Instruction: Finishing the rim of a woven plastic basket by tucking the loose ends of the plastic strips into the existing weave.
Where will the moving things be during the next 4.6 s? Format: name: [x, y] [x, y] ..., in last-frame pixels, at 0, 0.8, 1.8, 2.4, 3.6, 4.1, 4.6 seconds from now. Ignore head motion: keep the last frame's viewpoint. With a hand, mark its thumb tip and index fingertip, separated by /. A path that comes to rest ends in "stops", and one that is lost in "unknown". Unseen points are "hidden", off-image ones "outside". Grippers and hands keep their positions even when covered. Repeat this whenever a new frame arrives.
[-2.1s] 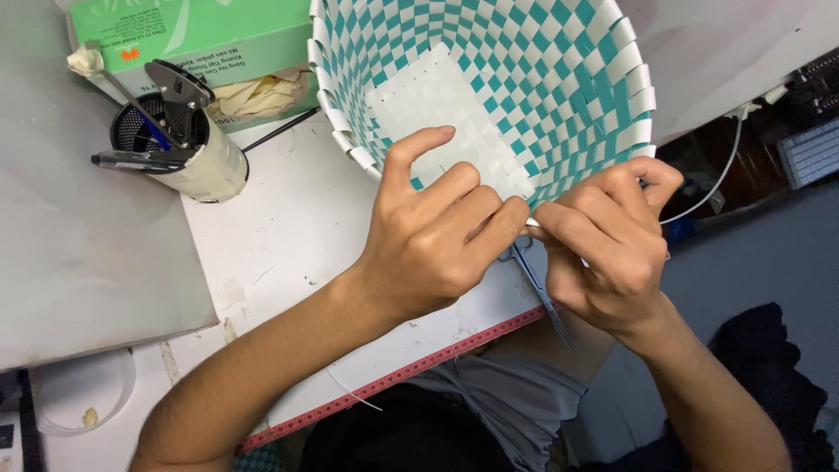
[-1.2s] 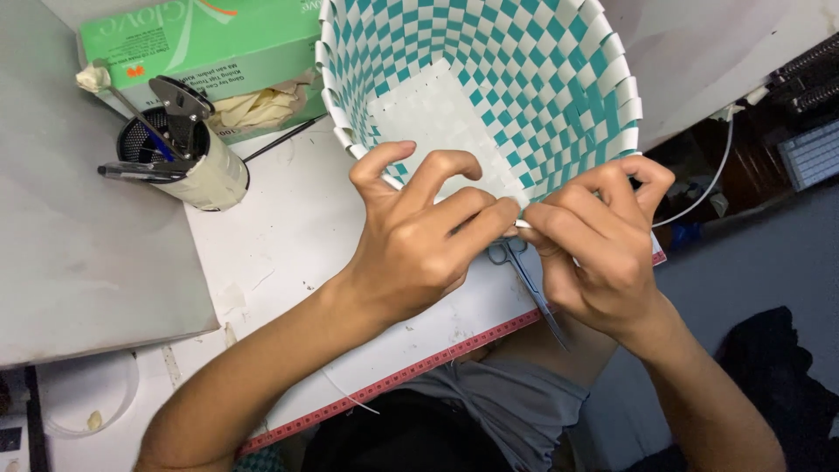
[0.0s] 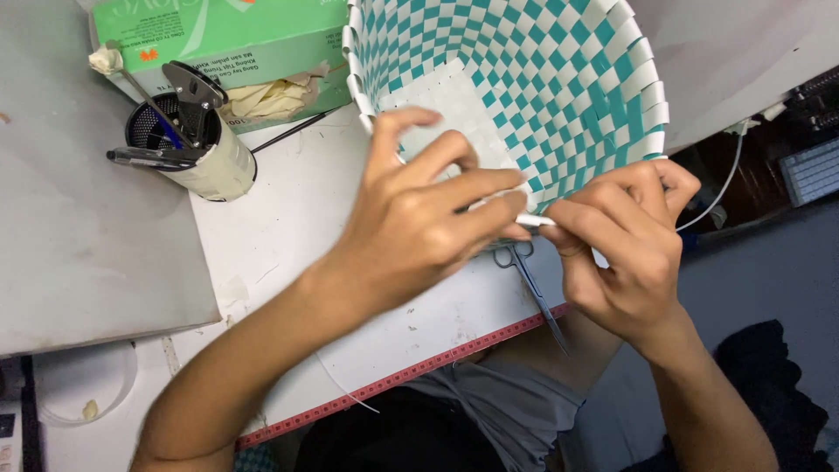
teal and white woven basket: [505, 102] [508, 101] [515, 86] [516, 83] [527, 104] stops
left hand: [544, 232]/[520, 201] [498, 216]/[477, 232] [511, 175]/[504, 199] [542, 166]/[506, 184] [588, 83]/[572, 81] [612, 87]/[585, 80] [611, 87]/[582, 85]
right hand: [545, 211]/[551, 224] [556, 205]/[559, 217] [507, 222]/[501, 235] [528, 233]/[514, 242] [542, 166]/[582, 89] [555, 161]/[594, 73] [551, 164]/[585, 72]

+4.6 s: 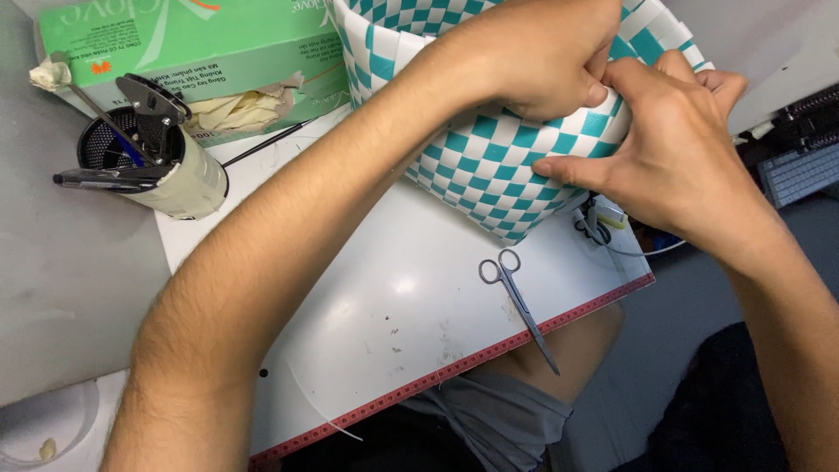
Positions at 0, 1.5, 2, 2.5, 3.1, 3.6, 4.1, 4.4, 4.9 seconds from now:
teal and white woven basket: [522, 108] [507, 97] [503, 98] [502, 103] [500, 104] [499, 102] [504, 83] [498, 76] [512, 79]
left hand: [603, 97]/[574, 94] [585, 81]/[511, 88] [575, 86]/[508, 100] [573, 94]/[502, 115] [577, 105]/[505, 121] [584, 92]/[503, 105] [562, 39]/[530, 75] [545, 145]/[536, 137] [572, 154]/[568, 143]
right hand: [543, 175]/[577, 81] [584, 148]/[527, 179] [538, 174]/[550, 179] [548, 173]/[551, 186] [578, 175]/[532, 188] [545, 202]/[591, 175] [556, 183]/[593, 159] [526, 190]/[579, 167] [565, 183]/[600, 164]

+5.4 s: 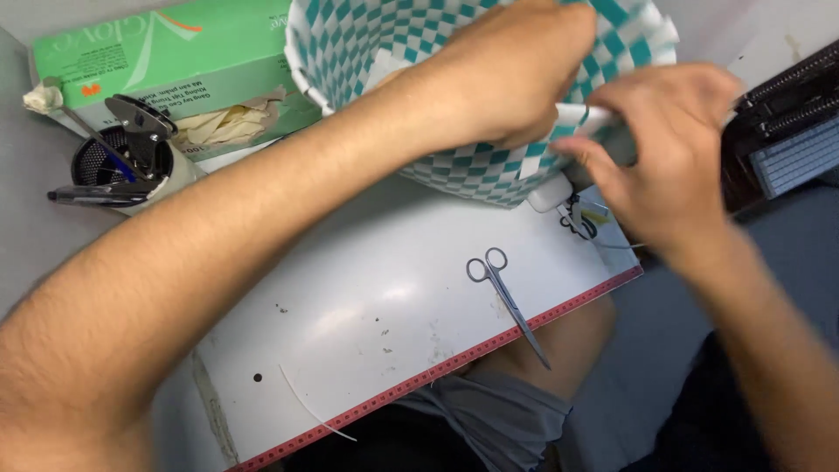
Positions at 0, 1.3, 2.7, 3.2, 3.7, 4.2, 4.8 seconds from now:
teal and white woven basket: [482, 76] [458, 63] [462, 74] [468, 85] [465, 105] [467, 97] [470, 90]
small steel scissors: [507, 299] [507, 299] [507, 299] [507, 299] [514, 301] [515, 287] [521, 273]
left hand: [496, 122]/[530, 99] [454, 133]/[473, 143] [490, 138]/[460, 146] [522, 189]/[493, 171] [482, 173]/[428, 184] [502, 182]/[450, 186] [489, 202]/[441, 207]
right hand: [551, 141]/[596, 104] [517, 170]/[504, 197] [489, 190]/[519, 141] [553, 247]/[564, 234] [527, 280]/[493, 277] [544, 266]/[515, 253] [521, 202]/[525, 194]

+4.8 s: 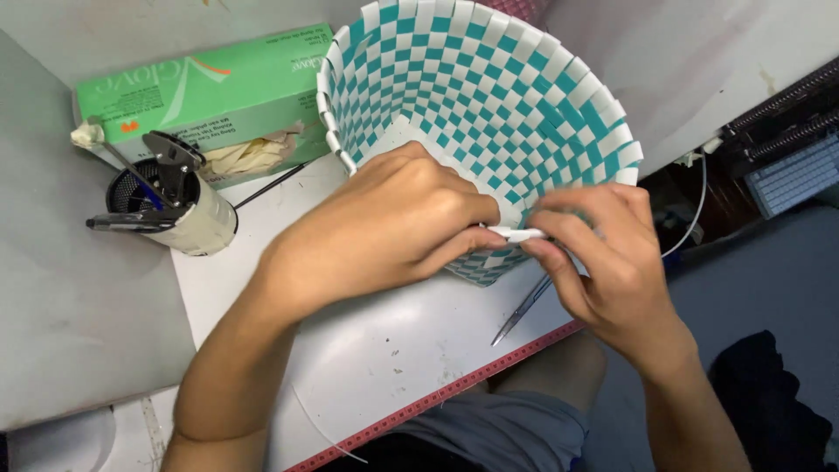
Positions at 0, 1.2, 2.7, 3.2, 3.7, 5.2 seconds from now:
teal and white woven basket: [480, 134] [480, 167] [478, 131] [488, 134] [480, 160] [465, 177]
left hand: [500, 236]/[454, 241] [481, 223]/[502, 197] [441, 220]/[476, 233] [445, 238]/[477, 242] [499, 214]/[485, 227] [491, 293]/[439, 268]
right hand: [530, 235]/[533, 227] [531, 246]/[543, 256] [684, 54]/outside outside [672, 90]/[645, 81] [506, 252]/[521, 277]

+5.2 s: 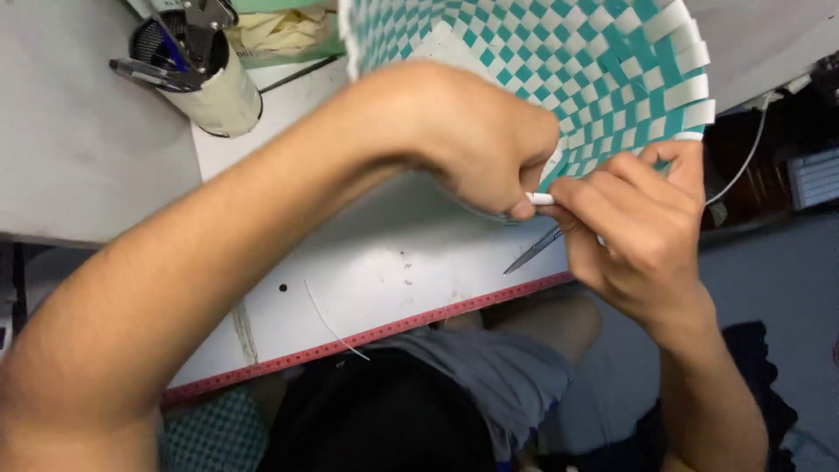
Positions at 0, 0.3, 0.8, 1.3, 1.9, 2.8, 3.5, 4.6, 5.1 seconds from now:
teal and white woven basket: [527, 85] [523, 85] [548, 76] [551, 57] [548, 44] [550, 32] [548, 28] [559, 32] [561, 31]
left hand: [526, 217]/[483, 177] [485, 203]/[515, 183] [526, 150]/[505, 148] [511, 160]/[519, 166] [507, 169]/[524, 180] [498, 153]/[524, 164] [489, 169]/[533, 177] [498, 152]/[523, 161] [535, 135]/[525, 177]
right hand: [551, 175]/[561, 204] [564, 186]/[558, 213] [574, 173]/[576, 186] [568, 176]/[578, 183] [561, 178]/[574, 204] [550, 175]/[567, 189] [552, 170]/[573, 207] [555, 165]/[564, 176] [567, 169]/[573, 197]

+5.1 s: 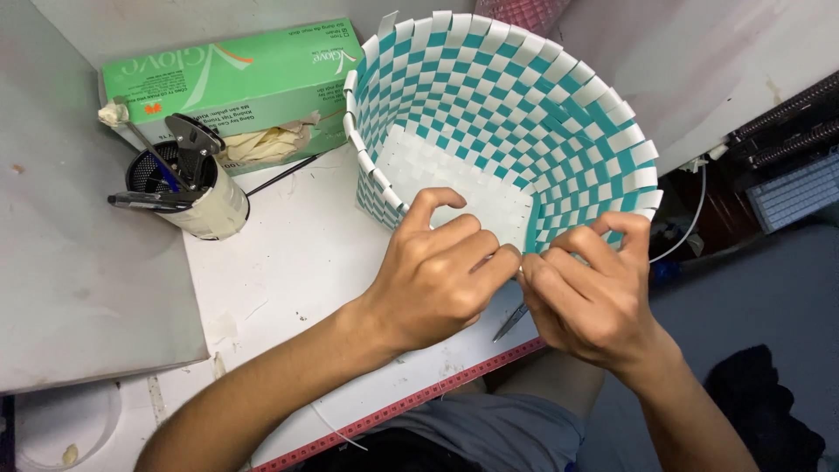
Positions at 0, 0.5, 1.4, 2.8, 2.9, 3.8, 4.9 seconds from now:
teal and white woven basket: [501, 142] [500, 145] [485, 144] [484, 149] [483, 148] [481, 138] [481, 138]
left hand: [492, 232]/[491, 266] [450, 249]/[487, 248] [467, 220]/[454, 235] [464, 232]/[458, 253] [463, 234]/[456, 259] [484, 198]/[487, 209] [484, 180]/[487, 199]
right hand: [527, 257]/[538, 279] [535, 245]/[535, 259] [519, 227]/[543, 249] [489, 242]/[509, 247] [495, 240]/[519, 253] [511, 208]/[518, 235] [522, 199]/[518, 232]

